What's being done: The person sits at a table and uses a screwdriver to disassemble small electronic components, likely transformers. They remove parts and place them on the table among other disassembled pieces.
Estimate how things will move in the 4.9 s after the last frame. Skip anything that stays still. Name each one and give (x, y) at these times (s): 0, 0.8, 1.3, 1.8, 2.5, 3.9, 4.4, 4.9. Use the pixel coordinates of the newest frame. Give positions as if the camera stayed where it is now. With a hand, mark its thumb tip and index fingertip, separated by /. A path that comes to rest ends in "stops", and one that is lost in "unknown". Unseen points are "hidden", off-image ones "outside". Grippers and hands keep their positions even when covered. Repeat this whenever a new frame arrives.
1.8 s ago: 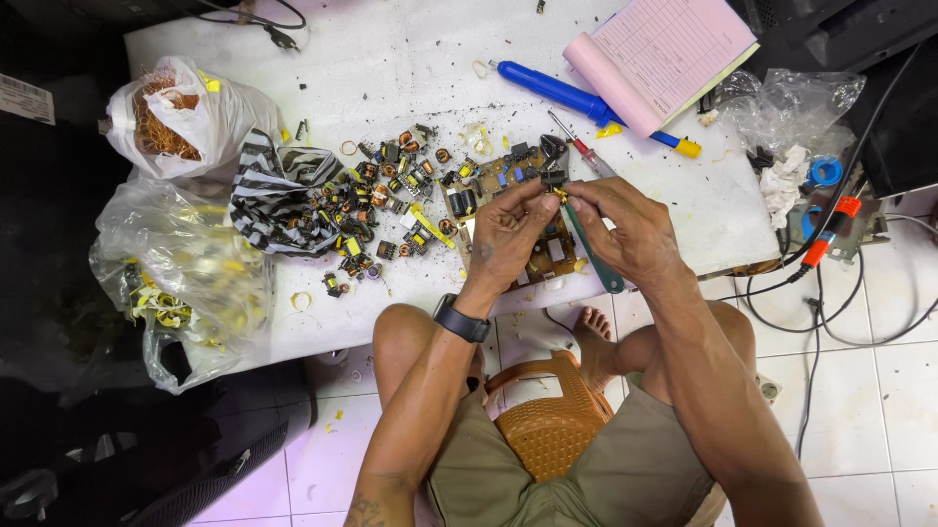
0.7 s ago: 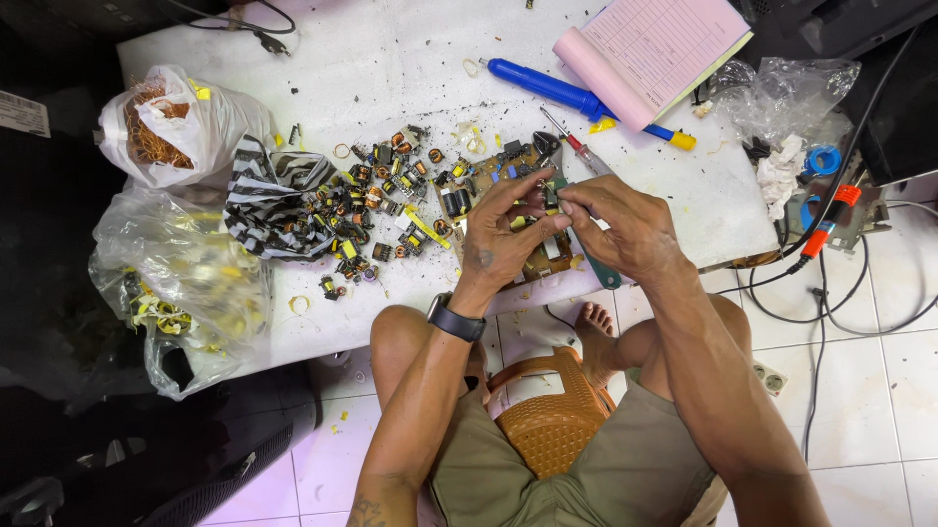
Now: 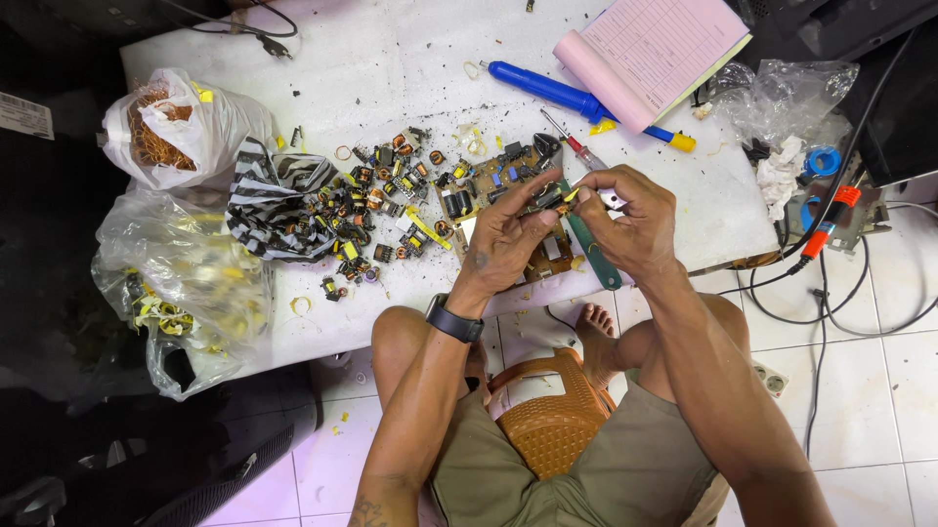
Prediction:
small transformer with yellow tape: (551, 196) (548, 190) (540, 186) (544, 187) (535, 184) (532, 185) (537, 197) (534, 206)
left hand: (558, 219)/(554, 173) (549, 207)/(546, 171) (535, 196)/(540, 166) (543, 198)/(539, 166) (531, 196)/(533, 171) (543, 201)/(518, 177) (548, 206)/(531, 185) (542, 209)/(531, 189)
right hand: (582, 189)/(579, 188) (570, 193)/(566, 191) (584, 181)/(572, 181) (563, 193)/(558, 188) (557, 191)/(553, 188) (549, 194)/(544, 180) (557, 197)/(549, 191) (560, 195)/(555, 194)

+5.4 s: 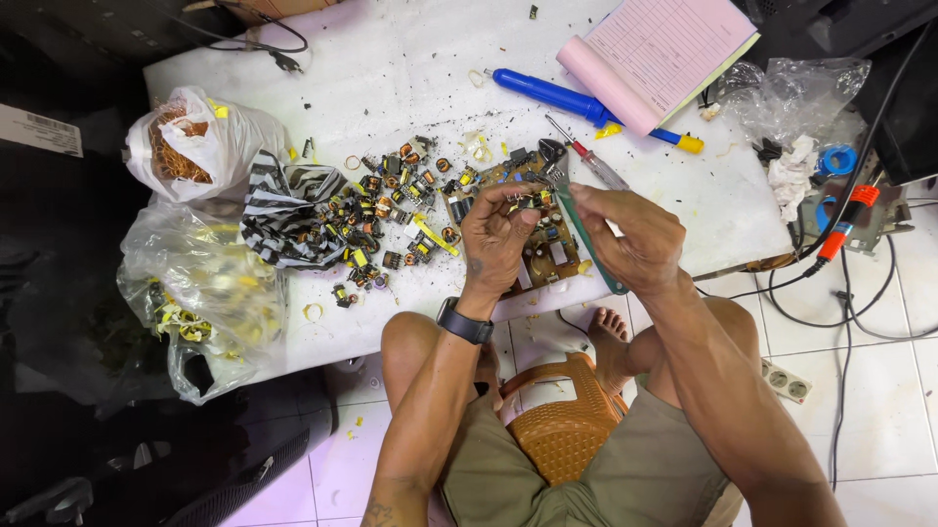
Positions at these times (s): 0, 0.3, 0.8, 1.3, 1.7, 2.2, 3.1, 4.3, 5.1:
small transformer with yellow tape: (528, 201) (528, 199) (528, 197) (527, 195) (531, 196) (538, 196) (545, 190) (546, 190) (547, 198)
right hand: (581, 204)/(575, 199) (571, 207)/(562, 208) (566, 212)/(551, 209) (562, 207)/(554, 208) (562, 209)/(552, 208) (566, 214)/(551, 207) (576, 203)/(580, 191) (592, 196)/(586, 187) (563, 206)/(558, 199)

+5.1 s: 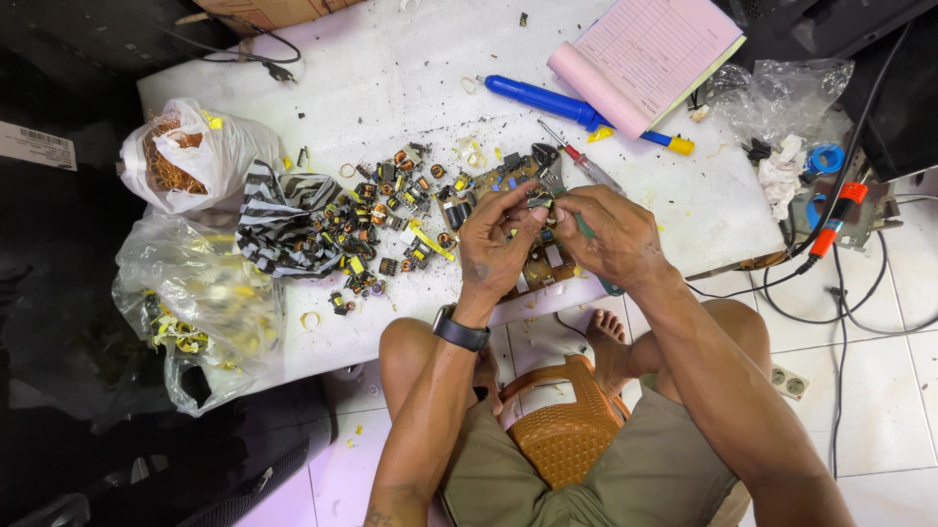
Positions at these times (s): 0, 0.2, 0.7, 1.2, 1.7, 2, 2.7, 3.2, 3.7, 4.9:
small transformer with yellow tape: (541, 203) (539, 203) (539, 199) (537, 194) (534, 194) (538, 195) (515, 202) (517, 202) (523, 201) (539, 200)
small grey cutter blade: hidden hidden hidden hidden hidden hidden (670, 147) (653, 160) (544, 208) hidden
left hand: (539, 212)/(526, 182) (548, 215)/(529, 179) (532, 208)/(522, 164) (528, 206)/(523, 163) (533, 209)/(523, 168) (522, 206)/(526, 164) (512, 206)/(526, 183) (517, 205)/(523, 206) (514, 203)/(524, 178) (526, 208)/(534, 180)
right hand: (558, 211)/(552, 204) (556, 207)/(551, 203) (565, 196)/(557, 194) (545, 210)/(548, 185) (551, 200)/(544, 193) (570, 185)/(563, 182) (651, 151)/(665, 112) (627, 158)/(640, 129) (555, 212)/(553, 197) (557, 217)/(555, 200)

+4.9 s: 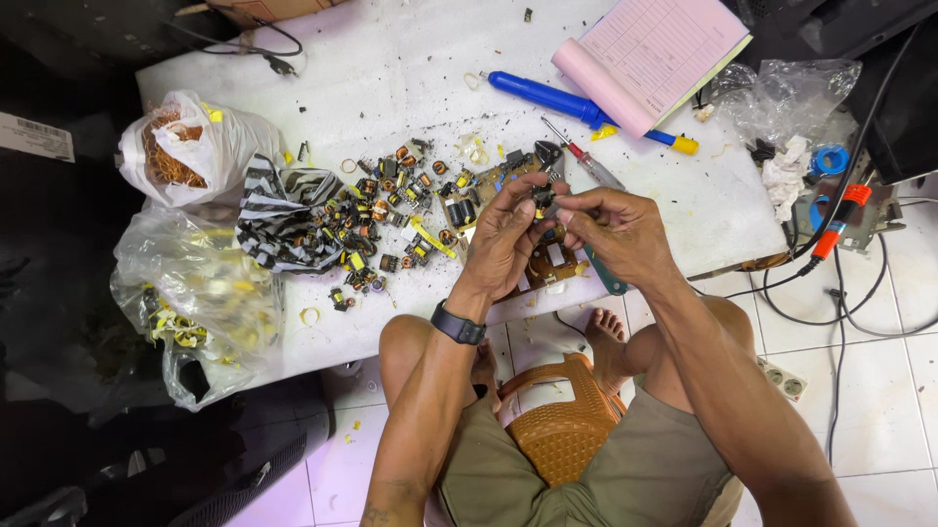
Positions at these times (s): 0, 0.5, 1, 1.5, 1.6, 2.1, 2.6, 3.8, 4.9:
left hand: (529, 205)/(538, 176) (527, 201)/(527, 177) (534, 198)/(527, 168) (549, 206)/(536, 165) (549, 206)/(537, 166) (517, 194)/(519, 182) (533, 198)/(526, 173) (539, 202)/(530, 180) (530, 199)/(517, 181)
right hand: (560, 214)/(558, 197) (580, 198)/(576, 179) (564, 198)/(561, 184) (562, 186)/(564, 167) (563, 187)/(564, 168) (556, 195)/(555, 179) (562, 194)/(564, 179) (560, 200)/(561, 186) (570, 188)/(570, 171)

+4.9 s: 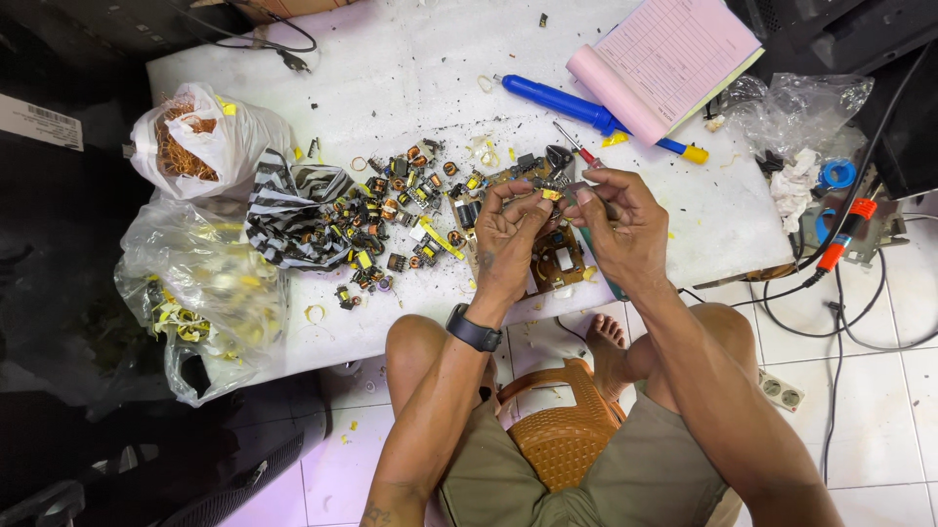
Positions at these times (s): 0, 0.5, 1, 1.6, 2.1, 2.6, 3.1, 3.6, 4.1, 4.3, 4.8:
small transformer with yellow tape: (553, 193) (559, 197) (547, 204) (523, 196) (557, 196) (548, 192) (554, 202) (558, 206) (533, 181) (538, 180) (543, 182)
small grey cutter blade: (573, 190) hidden hidden hidden hidden hidden hidden hidden hidden hidden (600, 225)
left hand: (544, 204)/(531, 185) (554, 204)/(550, 194) (538, 203)/(540, 205) (505, 196)/(506, 181) (558, 210)/(556, 185) (547, 200)/(542, 185) (553, 206)/(539, 194) (561, 208)/(542, 195) (530, 192)/(525, 173) (532, 195)/(533, 171) (542, 201)/(533, 173)
right hand: (586, 193)/(586, 177) (563, 207)/(560, 186) (557, 210)/(551, 196) (567, 200)/(559, 184) (570, 200)/(568, 184) (575, 201)/(580, 184) (571, 200)/(575, 186) (574, 200)/(574, 192) (638, 169)/(631, 158) (630, 185)/(620, 176) (620, 202)/(610, 185)

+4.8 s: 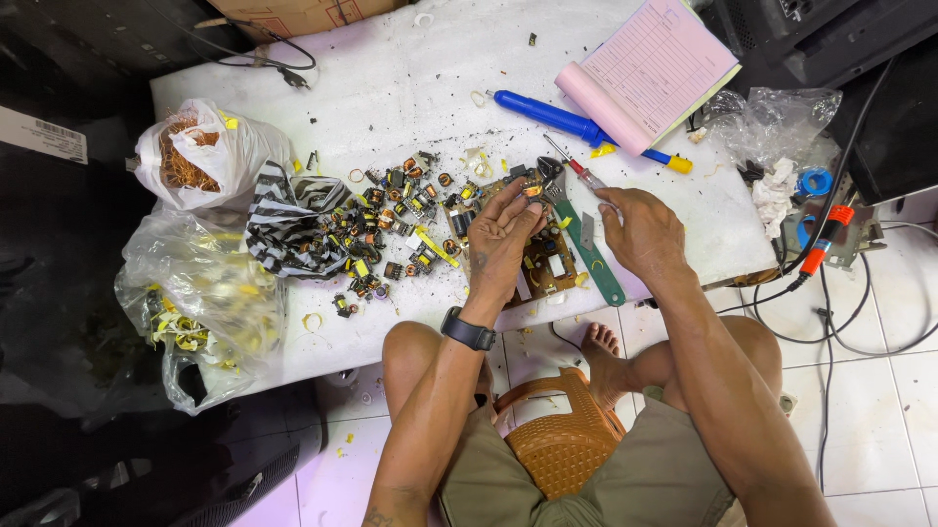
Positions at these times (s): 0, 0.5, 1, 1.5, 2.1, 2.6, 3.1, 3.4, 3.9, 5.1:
small transformer with yellow tape: (533, 190) (529, 194) (540, 205) (557, 225) (561, 222) (539, 210) (534, 203) (535, 205) (549, 206) (550, 212)
screwdriver with clear and red handle: (580, 171) (585, 174) (625, 230) (609, 211) (613, 206) (619, 185) (621, 199) stops
small grey cutter blade: (588, 230) (588, 230) (588, 230) (588, 230) (588, 230) (588, 230) (591, 229) (598, 229) (568, 214) (565, 216)
left hand: (533, 208)/(524, 183) (530, 203)/(522, 184) (539, 209)/(532, 192) (553, 232)/(537, 210) (561, 240)/(548, 219) (535, 220)/(528, 211) (521, 211)/(530, 189) (524, 216)/(531, 187) (541, 218)/(543, 193) (539, 214)/(545, 193)
right hand: (608, 209)/(598, 194) (597, 199)/(598, 180) (622, 250)/(620, 217) (576, 228)/(579, 216) (577, 228)/(582, 219) (604, 204)/(616, 201) (587, 239)/(590, 226) (601, 237)/(594, 214) (581, 227)/(581, 210) (567, 226)/(562, 211)

